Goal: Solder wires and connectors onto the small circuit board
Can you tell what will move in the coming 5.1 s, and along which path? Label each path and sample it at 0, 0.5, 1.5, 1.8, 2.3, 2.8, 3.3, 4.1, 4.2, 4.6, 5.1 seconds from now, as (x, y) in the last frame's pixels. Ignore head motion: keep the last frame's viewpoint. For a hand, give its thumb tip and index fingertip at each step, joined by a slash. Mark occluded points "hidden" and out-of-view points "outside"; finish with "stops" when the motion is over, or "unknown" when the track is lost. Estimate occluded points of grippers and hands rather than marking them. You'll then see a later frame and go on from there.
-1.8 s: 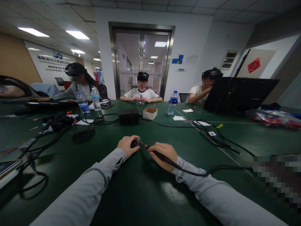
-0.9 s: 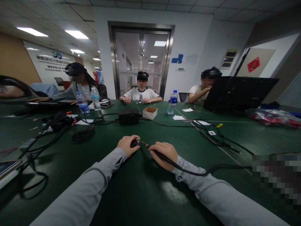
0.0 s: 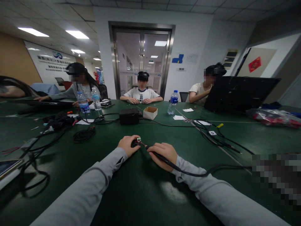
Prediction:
black cable bundle with green circuit board and red wires: (135, 143) (135, 143) (88, 149) (82, 150) (71, 153) (57, 156) stops
coiled black cable with small circuit board: (85, 134) (85, 134) (85, 134) (85, 134) (112, 137) (127, 138) (137, 147) stops
left hand: (138, 147)/(139, 138) (138, 146)/(140, 138) (90, 152)/(93, 140) unknown
right hand: (151, 153)/(148, 152) (153, 151)/(150, 151) (154, 150)/(150, 150) (153, 149)/(151, 149) (154, 150)/(151, 150) (153, 150)/(151, 150) (155, 148)/(152, 148) (154, 149)/(151, 150) stops

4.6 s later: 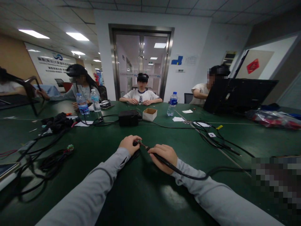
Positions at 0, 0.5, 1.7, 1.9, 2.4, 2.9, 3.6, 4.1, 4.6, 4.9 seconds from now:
black corded soldering iron: (157, 156) (158, 155) (158, 156) (158, 155) (157, 156) (158, 156) (163, 148) (162, 147) (161, 149) (161, 150)
black cable bundle with green circuit board and red wires: (55, 159) (55, 159) (55, 159) (55, 159) (55, 159) (55, 159) (55, 159) (55, 159) (67, 150) (87, 149)
coiled black cable with small circuit board: (135, 149) (135, 149) (134, 151) (134, 150) (135, 151) (135, 151) (135, 149) (116, 140) (92, 136) (92, 136)
left hand: (138, 145)/(141, 141) (137, 145)/(141, 141) (138, 145)/(141, 141) (138, 145)/(141, 141) (138, 144)/(141, 141) (137, 144)/(141, 141) (140, 146)/(139, 137) (121, 146)/(124, 140) (81, 147)/(73, 142) (96, 152)/(87, 141)
right hand: (151, 154)/(148, 154) (152, 153)/(149, 153) (152, 153)/(149, 153) (152, 152)/(149, 153) (151, 154)/(149, 154) (152, 154)/(150, 154) (157, 145)/(154, 146) (156, 145)/(154, 146) (155, 147)/(152, 147) (155, 148)/(152, 147)

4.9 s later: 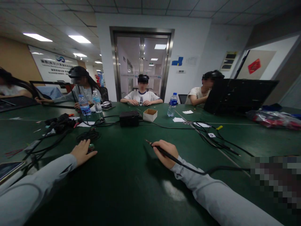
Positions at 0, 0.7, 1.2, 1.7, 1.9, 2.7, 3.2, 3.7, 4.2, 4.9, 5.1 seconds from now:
black cable bundle with green circuit board and red wires: (89, 149) (136, 141) (137, 143) stops
left hand: (98, 151)/(89, 141) (139, 145)/(138, 134) (142, 148)/(142, 139) stops
right hand: (155, 147)/(152, 147) (155, 148)/(152, 148) (153, 151)/(150, 151) (153, 151)/(149, 151) (153, 152)/(149, 151) stops

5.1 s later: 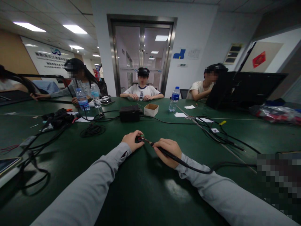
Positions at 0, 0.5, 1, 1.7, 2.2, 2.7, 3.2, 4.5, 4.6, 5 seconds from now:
black cable bundle with green circuit board and red wires: (138, 139) (138, 139) (138, 139) (102, 145) (81, 147) (58, 150) stops
coiled black cable with small circuit board: (93, 131) (93, 131) (93, 131) (93, 131) (93, 131) (110, 129) (139, 148) (137, 149) stops
left hand: (143, 143)/(142, 136) (142, 143)/(142, 136) (142, 143)/(142, 136) (106, 148)/(108, 140) unknown

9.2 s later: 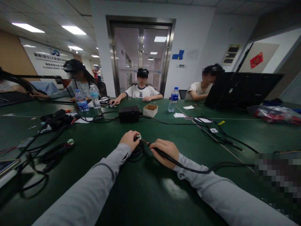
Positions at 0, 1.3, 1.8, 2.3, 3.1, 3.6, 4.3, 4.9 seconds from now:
black cable bundle with green circuit board and red wires: (56, 152) (56, 152) (76, 150) (93, 148) (136, 141) stops
coiled black cable with small circuit board: (135, 151) (133, 147) (101, 138) (78, 131) stops
left hand: (138, 139)/(140, 136) (133, 165)/(139, 153) unknown
right hand: (153, 149)/(149, 149) (157, 144)/(154, 144) (155, 145)/(153, 145) (155, 145)/(152, 145) (155, 147)/(151, 147) (153, 150)/(150, 149) stops

